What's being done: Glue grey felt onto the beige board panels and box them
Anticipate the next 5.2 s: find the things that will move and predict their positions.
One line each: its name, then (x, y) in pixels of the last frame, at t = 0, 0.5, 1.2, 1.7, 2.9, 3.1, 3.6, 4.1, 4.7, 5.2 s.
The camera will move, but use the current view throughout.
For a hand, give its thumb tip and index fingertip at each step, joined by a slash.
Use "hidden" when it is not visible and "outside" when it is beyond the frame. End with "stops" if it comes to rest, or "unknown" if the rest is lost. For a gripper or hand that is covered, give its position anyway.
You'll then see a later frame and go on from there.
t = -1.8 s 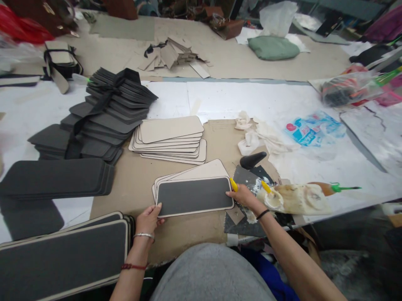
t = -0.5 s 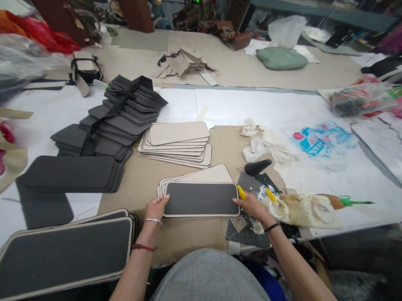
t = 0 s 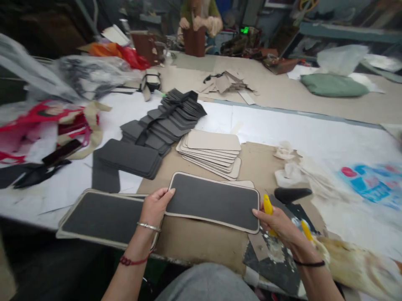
beige panel faced with grey felt: (213, 201) (123, 220) (112, 221) stops
yellow-handled glue brush: (270, 219) (180, 217) (183, 211) (207, 189) (212, 188) (253, 187) (219, 203) (348, 242) (336, 249) (318, 252)
left hand: (175, 191)/(175, 193) (56, 217)/(60, 224) (55, 214)/(50, 213) (195, 221)/(198, 213) stops
right hand: (252, 210)/(261, 216) (161, 214)/(175, 215) (171, 208)/(178, 217) (204, 181)/(205, 187) (212, 182)/(213, 184) (249, 183)/(249, 185) (221, 197)/(222, 200) (337, 229)/(333, 234) (337, 242)/(333, 249) (312, 260)/(308, 262)

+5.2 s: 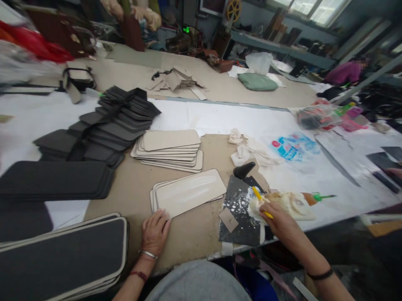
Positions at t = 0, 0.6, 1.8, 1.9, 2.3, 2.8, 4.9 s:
yellow-handled glue brush: (263, 206) hidden (202, 197) (188, 204) (220, 190) (215, 172) (105, 163)

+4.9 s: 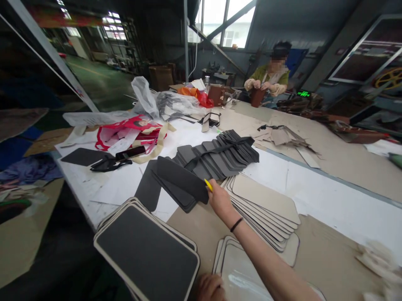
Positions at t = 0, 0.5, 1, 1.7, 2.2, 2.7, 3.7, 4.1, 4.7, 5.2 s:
grey felt sheet: (183, 179) outside outside outside outside outside outside outside outside (279, 296)
yellow-handled glue brush: (212, 191) outside outside outside (253, 260) (288, 292) outside outside outside outside
left hand: (224, 298)/(228, 295) (217, 287)/(214, 276) outside outside outside outside outside outside outside (234, 280)/(227, 289)
right hand: (211, 189)/(207, 186) outside outside outside (251, 250)/(249, 256) (283, 279)/(281, 285) outside outside outside outside

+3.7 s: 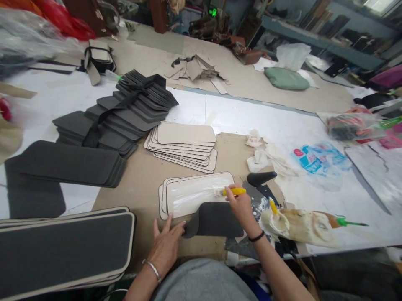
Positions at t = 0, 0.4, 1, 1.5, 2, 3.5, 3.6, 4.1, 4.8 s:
grey felt sheet: (215, 219) (216, 219) (202, 218) (203, 194) (202, 193) (204, 193) (205, 194) (200, 193) (203, 191)
yellow-handled glue brush: (230, 192) (254, 199) (245, 221) (241, 186) (237, 185) (240, 184) stops
left hand: (171, 240)/(187, 228) (175, 239)/(188, 228) (170, 224)/(172, 217) (175, 205)/(172, 214) (173, 205)/(170, 212) (171, 205)/(166, 203) (171, 202)/(167, 203) (174, 196)/(172, 198) (172, 193)/(172, 193)
right hand: (226, 189)/(226, 192) (250, 193)/(249, 198) (236, 221)/(238, 224) (232, 182)/(232, 185) (230, 183)/(234, 185) (230, 182)/(235, 184) (229, 183)/(233, 186) stops

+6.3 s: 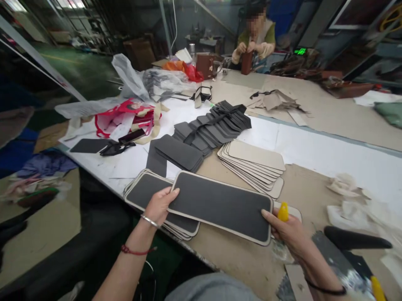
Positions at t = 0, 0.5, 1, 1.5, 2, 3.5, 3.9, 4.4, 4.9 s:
beige board panel: (220, 207) (177, 200) (172, 204) (170, 206) (170, 204) (168, 201) stops
grey felt sheet: (220, 207) (177, 200) (172, 204) (170, 206) (170, 204) (168, 201) stops
yellow-handled glue brush: (282, 231) (227, 220) (216, 219) (211, 219) (211, 218) (230, 194) (188, 188) (185, 189) (186, 191)
left hand: (183, 191)/(183, 189) (142, 186)/(146, 183) (136, 185)/(139, 184) (137, 182)/(137, 184) (138, 184)/(130, 186) (142, 196)/(145, 189) (155, 195)/(160, 182) (131, 189)/(138, 168) (134, 208)/(141, 187)
right hand: (262, 212)/(272, 224) (210, 209)/(221, 216) (198, 208)/(211, 216) (193, 210)/(204, 216) (195, 210)/(204, 216) (218, 198)/(228, 191) (179, 195)/(185, 186) (177, 197)/(181, 188) (177, 198)/(181, 191)

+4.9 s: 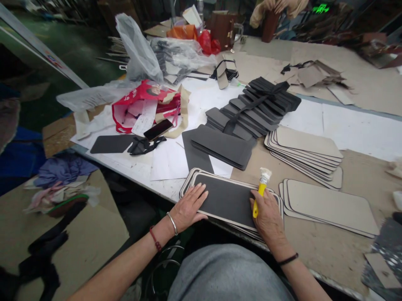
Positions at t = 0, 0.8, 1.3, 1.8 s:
left hand: (205, 216)/(209, 193) (204, 195)/(204, 175) (202, 194)/(203, 176) (213, 192)/(215, 177)

